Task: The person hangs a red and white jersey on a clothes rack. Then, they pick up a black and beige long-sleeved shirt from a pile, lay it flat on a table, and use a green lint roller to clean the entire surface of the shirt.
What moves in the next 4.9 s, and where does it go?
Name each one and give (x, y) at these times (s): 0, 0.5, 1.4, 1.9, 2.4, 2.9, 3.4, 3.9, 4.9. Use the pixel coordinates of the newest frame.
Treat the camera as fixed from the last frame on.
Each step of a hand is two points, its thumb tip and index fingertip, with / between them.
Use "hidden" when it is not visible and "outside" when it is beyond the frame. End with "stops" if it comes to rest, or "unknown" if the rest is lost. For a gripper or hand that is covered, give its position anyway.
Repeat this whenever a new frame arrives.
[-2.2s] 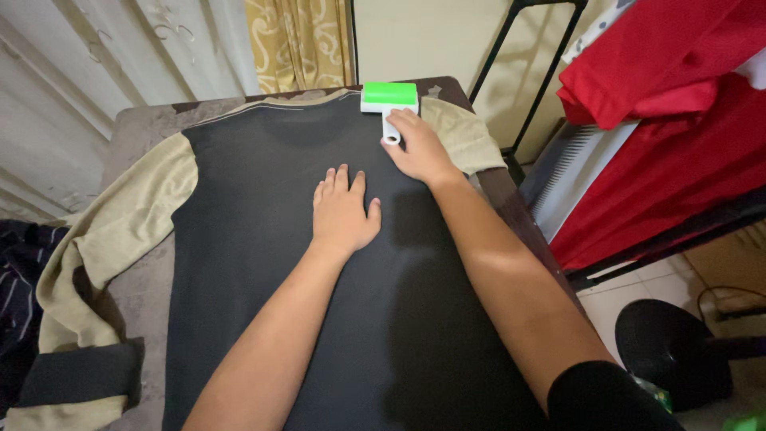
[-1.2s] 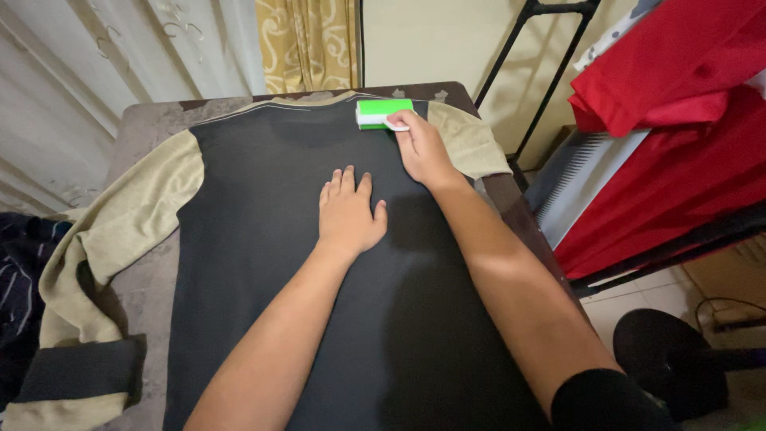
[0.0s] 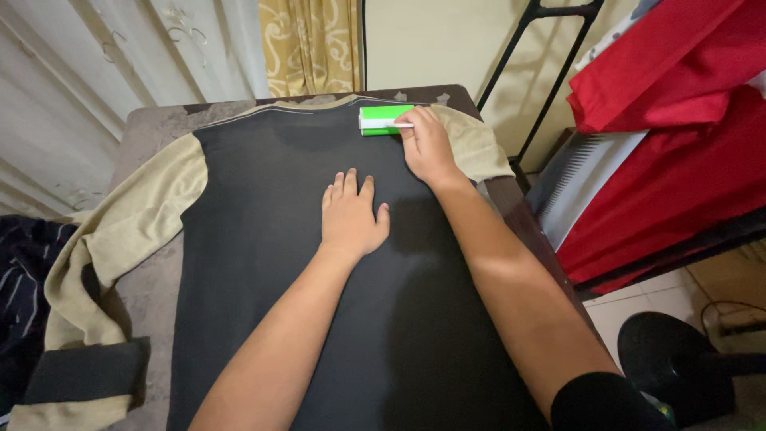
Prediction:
green and white lint roller: (387, 121) (386, 116) (409, 152) (425, 183) (442, 215) (446, 208) (444, 215) (445, 218) (454, 216)
left hand: (383, 208)/(367, 177) (382, 204)/(366, 173) (382, 194)/(367, 167) (373, 188)/(366, 162) (373, 186)/(364, 165) (389, 192)/(382, 170) (387, 196)/(380, 173) (387, 197)/(383, 175) (389, 200)/(386, 179)
right hand: (400, 126)/(399, 122) (407, 119)/(403, 117) (433, 149)/(426, 147) (453, 176)/(448, 177) (471, 201)/(464, 204) (478, 223)/(470, 217) (475, 237)/(468, 226) (478, 240)/(471, 230) (484, 238)/(477, 228)

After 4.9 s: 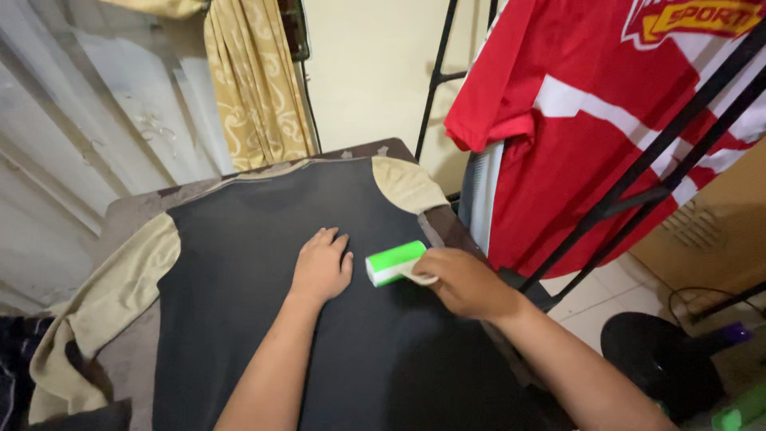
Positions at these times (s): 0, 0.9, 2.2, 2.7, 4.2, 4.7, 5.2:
green and white lint roller: (399, 266) (387, 246) (380, 240) (367, 215) (323, 176) (324, 177) (327, 182)
right hand: (425, 280)/(418, 273) (421, 272)/(405, 257) (407, 270)/(399, 256) (393, 236)/(383, 224) (340, 194)/(332, 185) (339, 202)/(332, 188) (345, 190)/(338, 182)

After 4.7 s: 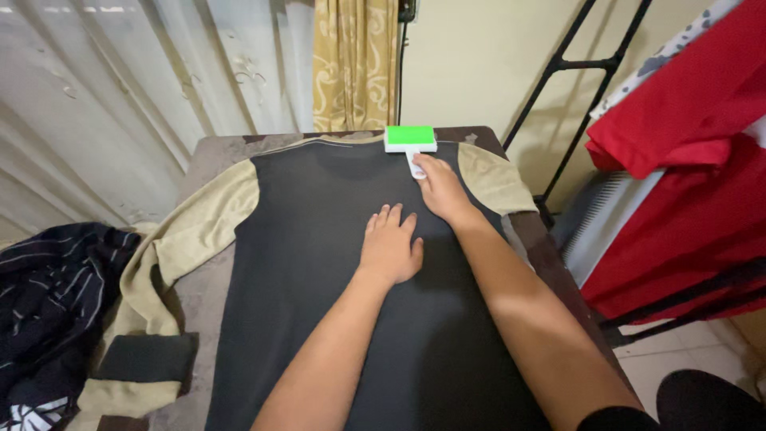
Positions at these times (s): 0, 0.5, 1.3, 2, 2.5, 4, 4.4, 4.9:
green and white lint roller: (410, 144) (413, 149) (415, 150) (394, 158) (392, 145) (394, 161) (396, 163) (397, 176)
left hand: (419, 242)/(412, 212) (418, 241)/(412, 211) (377, 216)/(349, 192) (356, 197)/(344, 170) (358, 195)/(353, 170) stops
right hand: (419, 173)/(416, 157) (429, 161)/(424, 152) (435, 152)/(430, 149) (409, 168)/(404, 159) (405, 176)/(398, 160) (410, 163)/(408, 161) (413, 163)/(411, 162) (420, 157)/(417, 162)

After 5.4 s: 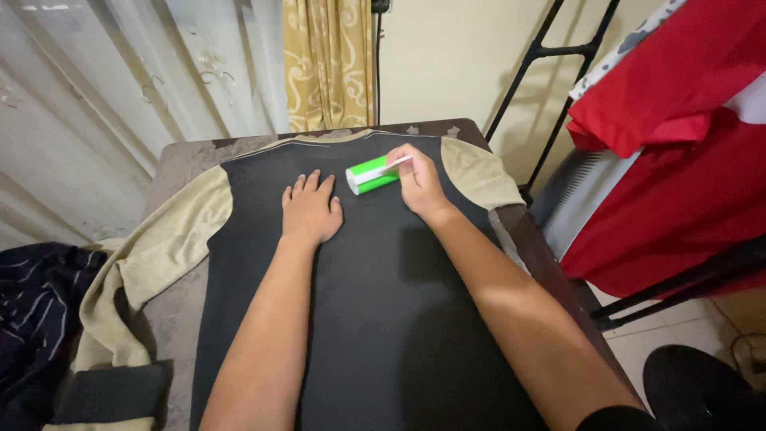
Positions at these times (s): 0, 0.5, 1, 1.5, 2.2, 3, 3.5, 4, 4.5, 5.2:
green and white lint roller: (375, 174) (376, 175) (386, 194) (416, 185) (432, 204) (444, 219) (457, 235) (466, 251) (478, 276) (518, 353)
left hand: (335, 201)/(330, 176) (336, 200)/(330, 175) (337, 202)/(338, 181) (367, 213)/(361, 185) (385, 225)/(380, 194) (385, 234)/(378, 219) (401, 249)/(390, 219) (400, 252)/(391, 222) (400, 252)/(394, 226) (433, 280)/(434, 252)
right hand: (401, 155)/(394, 163) (408, 150)/(396, 162) (407, 149)/(396, 164) (448, 168)/(433, 175) (464, 198)/(452, 200) (478, 238)/(460, 226) (485, 246)/(472, 238) (495, 255)/(482, 248) (505, 271)/(491, 265) (567, 396)/(542, 373)

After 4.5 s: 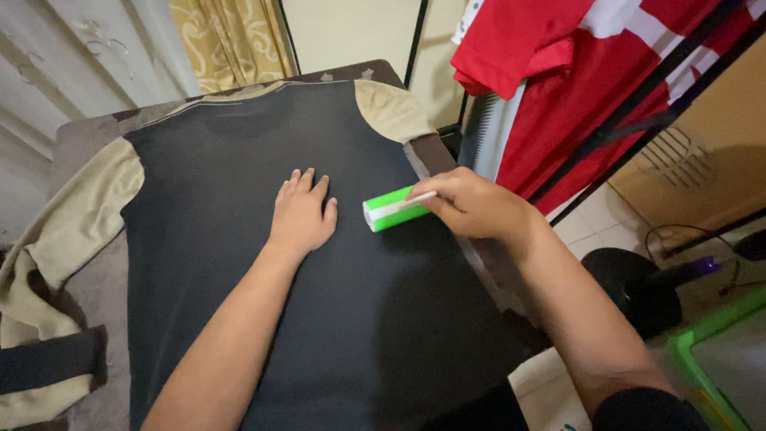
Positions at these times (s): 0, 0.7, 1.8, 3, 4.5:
green and white lint roller: (397, 208) (437, 271) (467, 327) (490, 351) (464, 342)
left hand: (332, 202)/(323, 176) (366, 222)/(364, 195) (397, 259)/(407, 225) (405, 265)/(419, 235) (375, 407)/(362, 341)
right hand: (421, 199)/(409, 196) (482, 298)/(458, 283) (520, 383)/(497, 359) (547, 407)/(520, 382) (518, 376)/(501, 361)

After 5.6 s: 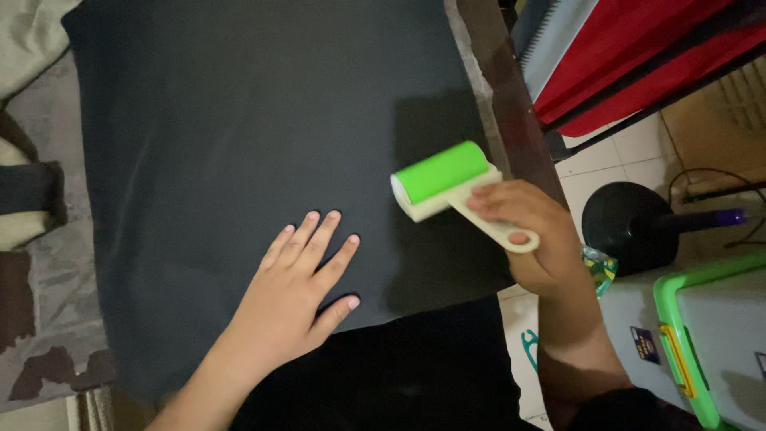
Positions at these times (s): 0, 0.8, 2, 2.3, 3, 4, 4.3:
green and white lint roller: (450, 188) (425, 130) outside outside (360, 42) (377, 114) (398, 210)
left hand: (357, 300)/(354, 239) (340, 190)/(339, 136) (338, 185)/(336, 136) (329, 177)/(319, 128) (298, 149)/(259, 93) (309, 152)/(298, 99) (311, 149)/(297, 98)
right hand: (505, 225)/(486, 214) (475, 150)/(457, 140) (369, 27)/(357, 2) (373, 29)/(358, 4) (393, 36)/(385, 33) (418, 168)/(394, 140) (436, 256)/(416, 234)

